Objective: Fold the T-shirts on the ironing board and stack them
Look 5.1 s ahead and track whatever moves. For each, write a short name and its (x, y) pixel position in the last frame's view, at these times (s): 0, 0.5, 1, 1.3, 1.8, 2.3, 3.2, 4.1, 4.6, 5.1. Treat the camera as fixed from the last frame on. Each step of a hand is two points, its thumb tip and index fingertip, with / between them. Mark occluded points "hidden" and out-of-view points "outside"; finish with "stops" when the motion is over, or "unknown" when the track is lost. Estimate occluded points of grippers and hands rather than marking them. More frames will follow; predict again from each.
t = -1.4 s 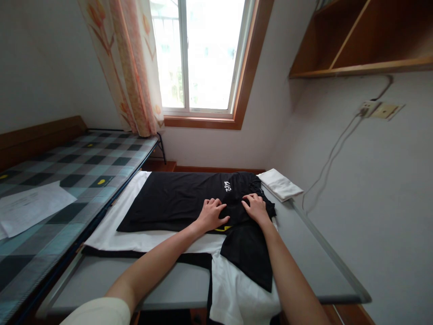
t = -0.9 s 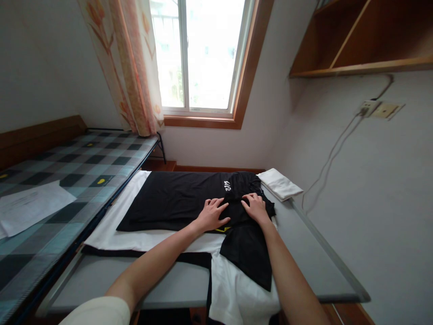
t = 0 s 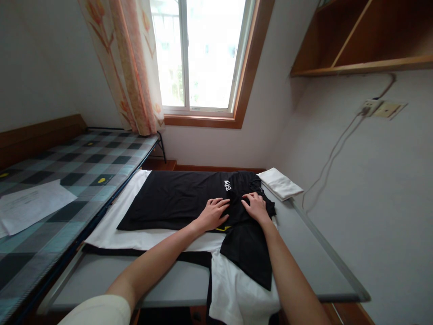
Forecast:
left hand: (228, 216)/(231, 206) (229, 216)/(233, 210) (228, 216)/(232, 208) (226, 210)/(227, 207) (221, 207)/(225, 203) (224, 209)/(226, 206) (226, 213)/(227, 206) (148, 219)/(152, 218) (139, 217)/(146, 214) (138, 217)/(142, 213)
right hand: (243, 201)/(243, 198) (238, 198)/(233, 191) (240, 195)/(238, 193) (236, 198)/(234, 190) (234, 201)/(231, 196) (235, 201)/(231, 198) (236, 201)/(231, 198) (252, 208)/(248, 205) (251, 220)/(246, 216) (230, 225)/(219, 220)

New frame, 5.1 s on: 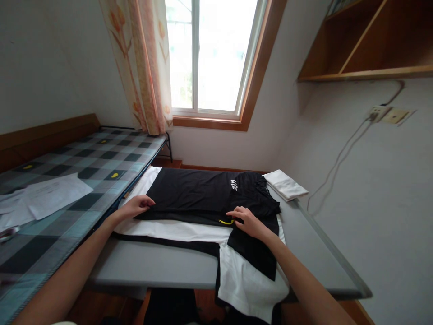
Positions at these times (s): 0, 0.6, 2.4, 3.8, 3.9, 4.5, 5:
left hand: (151, 208)/(154, 206) (145, 203)/(148, 200) (128, 209)/(127, 209) unknown
right hand: (237, 221)/(226, 216) (241, 217)/(232, 216) (279, 219)/(274, 219) (222, 191)/(224, 195) (221, 190)/(222, 194) (228, 202)/(229, 192) (259, 209)/(260, 200)

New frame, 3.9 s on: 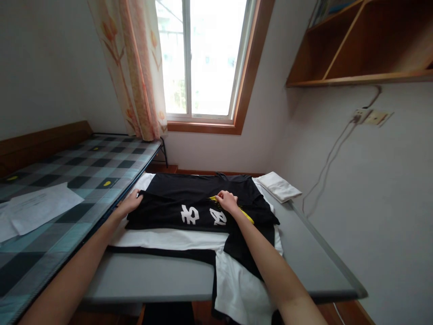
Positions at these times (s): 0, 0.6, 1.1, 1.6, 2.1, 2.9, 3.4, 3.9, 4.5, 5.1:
black T-shirt with yellow and white print: (202, 201) (202, 201) (203, 201) (202, 201) (202, 201) (201, 214) (201, 213) (201, 214) (200, 213) (200, 216)
left hand: (144, 195)/(144, 194) (152, 197)/(150, 191) (168, 213)/(170, 200) (137, 220)/(143, 217) (135, 214)/(138, 214) (175, 202)/(177, 198) (184, 196)/(185, 190) (184, 195)/(185, 190) (183, 195)/(184, 190) (218, 194)/(219, 190)
right hand: (216, 195)/(218, 198) (224, 206)/(225, 196) (255, 212)/(256, 203) (273, 227)/(266, 222) (275, 218)/(268, 217) (247, 204)/(245, 203) (228, 179)/(225, 179) (224, 171)/(225, 172) (243, 208)/(240, 211) (247, 191)/(244, 192)

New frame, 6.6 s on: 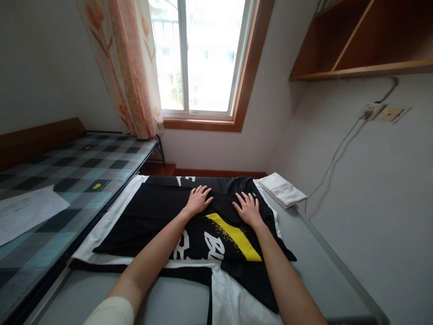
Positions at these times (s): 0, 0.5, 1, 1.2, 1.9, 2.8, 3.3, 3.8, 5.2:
black T-shirt with yellow and white print: (198, 221) (198, 220) (197, 214) (196, 203) (197, 214) stops
left hand: (211, 198)/(211, 190) (160, 187)/(164, 184) (153, 179)/(154, 179) (152, 171)/(153, 171) (126, 208)/(132, 206) (144, 209)/(145, 206) (180, 215)/(184, 202) (127, 218)/(140, 208) (132, 195)/(133, 192)
right hand: (234, 203)/(236, 194) (244, 198)/(240, 194) (247, 190)/(245, 190) (244, 180)/(243, 180) (256, 207)/(252, 207) (221, 200)/(219, 197) (211, 205)/(214, 195) (228, 204)/(230, 195) (229, 204)/(231, 196)

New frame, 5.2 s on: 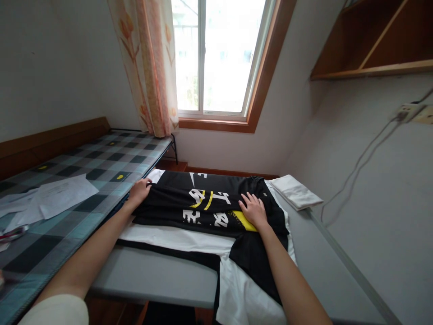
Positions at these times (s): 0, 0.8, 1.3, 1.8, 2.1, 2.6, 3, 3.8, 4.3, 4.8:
black T-shirt with yellow and white print: (206, 207) (207, 207) (207, 207) (207, 207) (207, 208) (209, 208) (217, 209) stops
left hand: (151, 186)/(151, 183) (152, 192)/(146, 189) (152, 191)/(150, 189) (154, 193)/(151, 187) (152, 193)/(150, 184) (155, 195)/(159, 187) (201, 202)/(201, 196) (200, 207)/(201, 203) (206, 201)/(204, 192) (204, 205)/(207, 195)
right hand: (240, 202)/(242, 195) (246, 202)/(250, 195) stops

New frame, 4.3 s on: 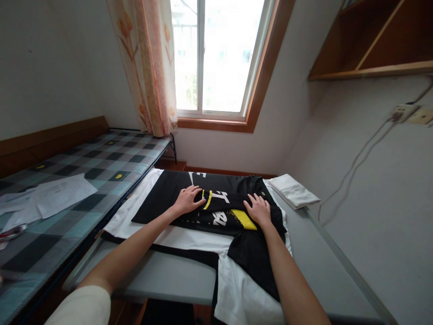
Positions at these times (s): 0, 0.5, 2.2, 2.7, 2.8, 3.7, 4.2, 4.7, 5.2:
black T-shirt with yellow and white print: (217, 208) (217, 208) hidden (221, 209) (221, 209) (210, 208) (209, 204) (212, 206) (208, 207)
right hand: (245, 201)/(249, 195) (227, 202)/(229, 192) unknown

